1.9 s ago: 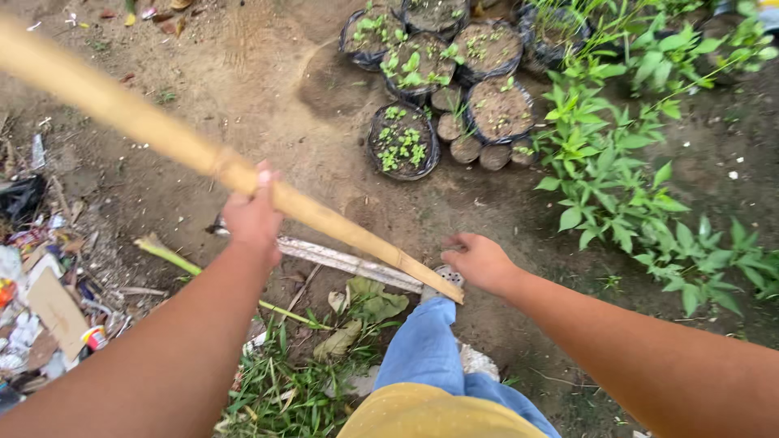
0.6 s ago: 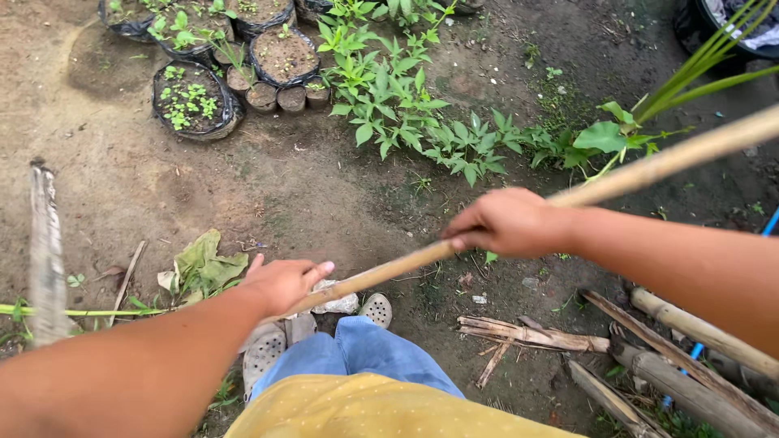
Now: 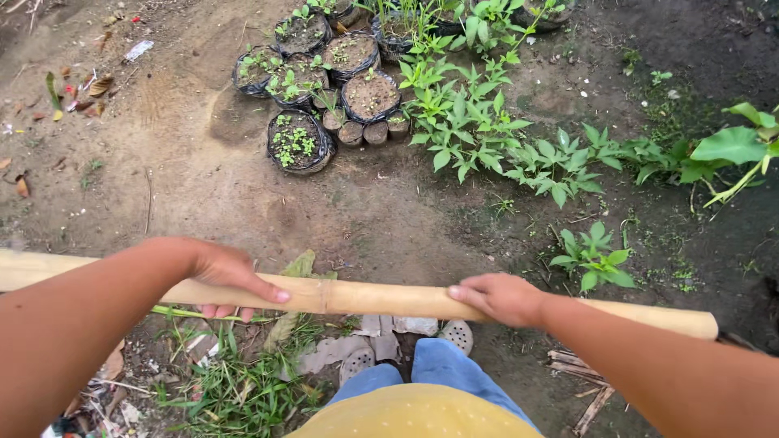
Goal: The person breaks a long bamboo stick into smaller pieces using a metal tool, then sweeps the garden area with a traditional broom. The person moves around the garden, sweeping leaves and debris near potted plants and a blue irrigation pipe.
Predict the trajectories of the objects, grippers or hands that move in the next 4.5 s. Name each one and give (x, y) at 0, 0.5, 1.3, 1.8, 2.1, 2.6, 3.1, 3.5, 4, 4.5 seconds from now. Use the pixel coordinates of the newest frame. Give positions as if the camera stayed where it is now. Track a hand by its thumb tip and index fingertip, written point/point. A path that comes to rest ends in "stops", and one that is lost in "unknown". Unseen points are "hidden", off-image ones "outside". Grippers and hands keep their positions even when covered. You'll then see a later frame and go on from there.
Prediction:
long split bamboo stick: (359, 297) (474, 270) (449, 249) (360, 210) (337, 230) (368, 221) (433, 250) (408, 209) (333, 181) (324, 126)
left hand: (289, 301)/(246, 318) (432, 328)/(438, 270) (403, 286)/(407, 247) (288, 209)/(295, 195) (274, 229)/(278, 225) (414, 280)/(412, 288) (359, 171)/(363, 179) (362, 173)/(369, 178) (218, 208)/(167, 191) (220, 135)/(219, 145)
right hand: (456, 294)/(458, 295) (594, 272)/(608, 273) (527, 269)/(551, 259) (436, 185)/(437, 182) (479, 266)/(487, 262) (589, 358)/(583, 318) (575, 386)/(555, 366) (443, 262)/(459, 197) (433, 216)/(450, 216) (503, 202)/(503, 240)

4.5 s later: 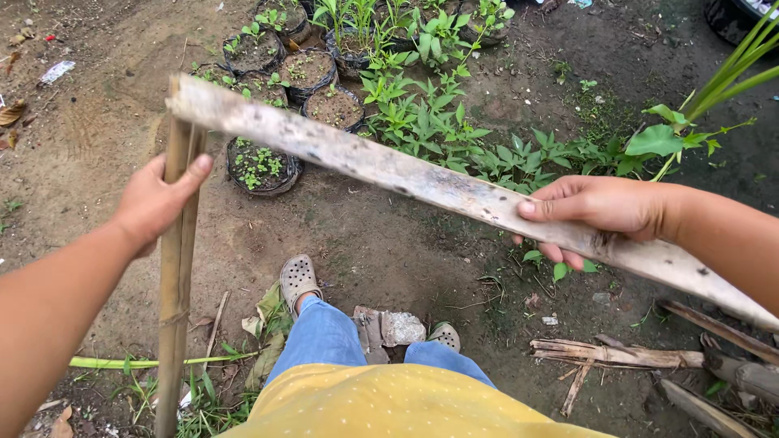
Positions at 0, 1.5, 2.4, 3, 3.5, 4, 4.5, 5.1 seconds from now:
long split bamboo stick: (329, 148) (208, 242) (152, 229) (195, 208) (238, 180) (175, 186) outside (84, 216)
broad tan bamboo piece: hidden hidden (493, 298) (459, 251) (451, 297) (447, 295) (501, 240) (459, 297)
left hand: (204, 165)/(197, 175) (219, 89)/(235, 129) (95, 96)/(129, 137) outside/(81, 4) outside/(217, 29) outside/(133, 34) outside outside/(45, 32)
right hand: (520, 207)/(519, 242) (456, 238)/(416, 273) (536, 291)/(507, 340) (560, 319)/(555, 306) (341, 153)/(340, 149) (223, 187)/(236, 190) (447, 179)/(455, 175) (293, 140)/(275, 123)

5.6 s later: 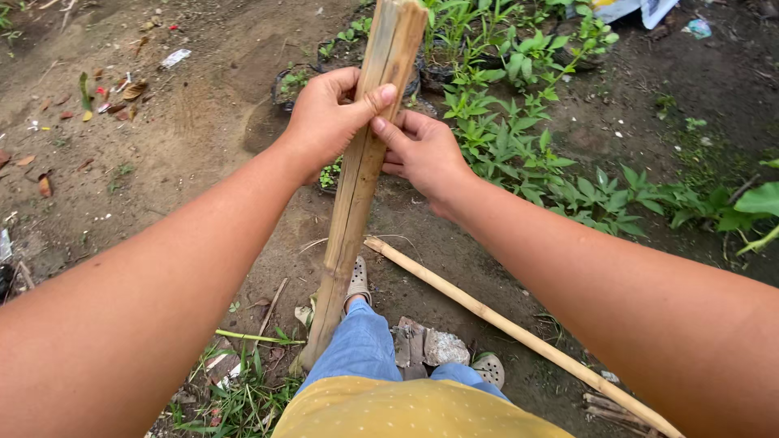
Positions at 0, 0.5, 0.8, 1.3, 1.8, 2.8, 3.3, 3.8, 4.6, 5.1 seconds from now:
long split bamboo stick: (359, 183) (353, 163) (300, 122) (254, 107) (275, 157) (547, 270) (546, 271) (515, 290) (488, 88) (429, 81)
narrow pale bamboo strip: hidden (493, 235) (573, 245) (546, 271) (560, 323) stops
left hand: (383, 79)/(387, 92) (412, 72)/(396, 73) outside (139, 29)/(118, 42) (60, 109)/(82, 132) (435, 241)/(414, 232) (431, 241)/(406, 236) (395, 275)/(374, 272) (373, 98)/(357, 111) (383, 71)/(377, 75)
right hand: (376, 120)/(373, 129) (587, 162)/(583, 170) (734, 237)/(719, 239) (594, 285)/(586, 289) (454, 216)/(474, 198) (703, 324)/(721, 320) (683, 324)/(696, 325) (614, 331)/(646, 350) (551, 93)/(581, 96) (554, 114)/(578, 131)

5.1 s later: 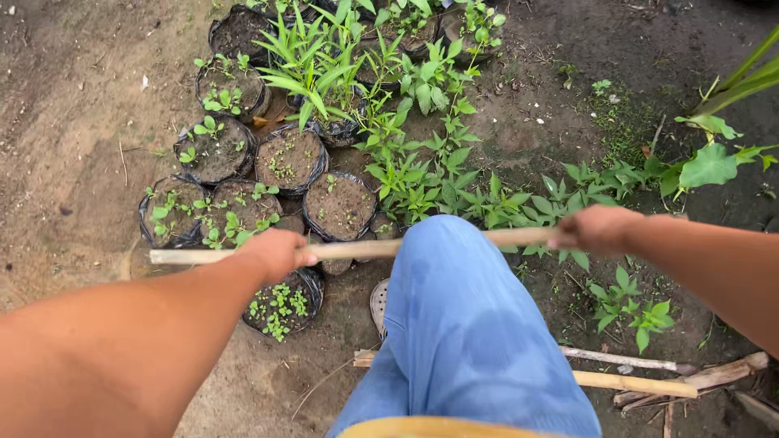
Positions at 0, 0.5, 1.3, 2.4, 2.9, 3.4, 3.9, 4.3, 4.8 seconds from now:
long split bamboo stick: (377, 248) (393, 292) outside outside outside outside outside outside outside
left hand: (314, 263)/(304, 257) (331, 300)/(324, 299) (639, 236)/(570, 223) outside outside outside outside outside outside
right hand: (544, 251)/(566, 246) (520, 319)/(549, 321) outside outside outside outside outside outside outside

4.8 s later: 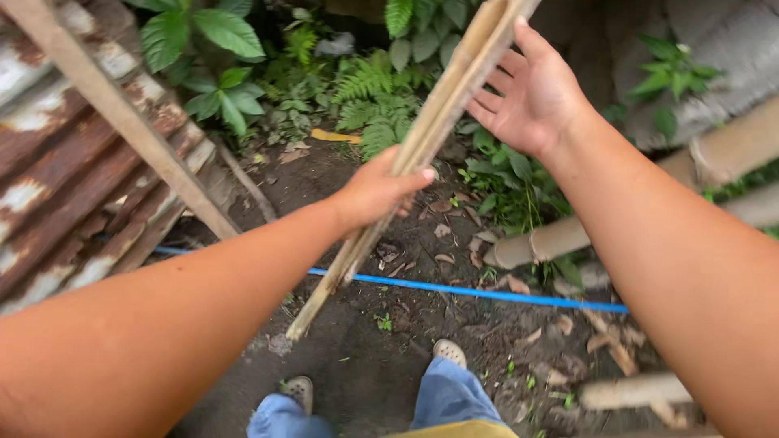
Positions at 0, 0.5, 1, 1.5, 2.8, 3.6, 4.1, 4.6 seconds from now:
long split bamboo stick: (420, 152) (396, 158) (419, 271) (408, 290) (430, 314) (396, 284) (428, 305) (380, 316)
left hand: (434, 172)/(429, 157) (324, 253)/(326, 234) (373, 316)/(377, 293) (393, 310)/(396, 296) (391, 334)/(396, 318) (380, 286)/(382, 281) (390, 284)/(374, 290) (408, 284)/(404, 299)
right hand: (519, 21)/(473, 44) (416, 247)/(423, 239) (425, 300)/(433, 294) (421, 296)/(422, 294) (459, 320)/(455, 333) (445, 322)/(457, 318) (469, 328)/(469, 343) (459, 279)/(459, 293)

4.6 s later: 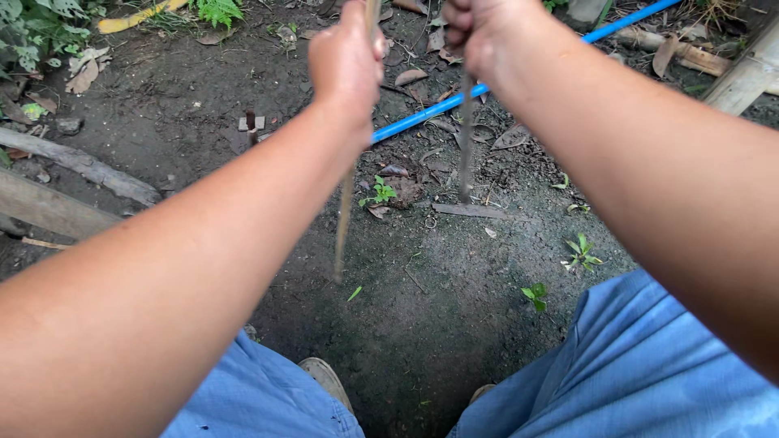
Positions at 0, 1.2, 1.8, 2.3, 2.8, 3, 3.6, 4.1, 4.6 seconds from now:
long split bamboo stick: (353, 158) (420, 114) (355, 133) (366, 128) (443, 116) (438, 113) (473, 145) (458, 135) (479, 124)
left hand: outside/(375, 52) (402, 94)/(403, 117) (339, 128)/(342, 152) (344, 126)/(350, 149) (447, 58)/(445, 71) (442, 49)/(444, 74) (461, 59)/(461, 111) (463, 51)/(462, 96) (452, 81)/(463, 95)

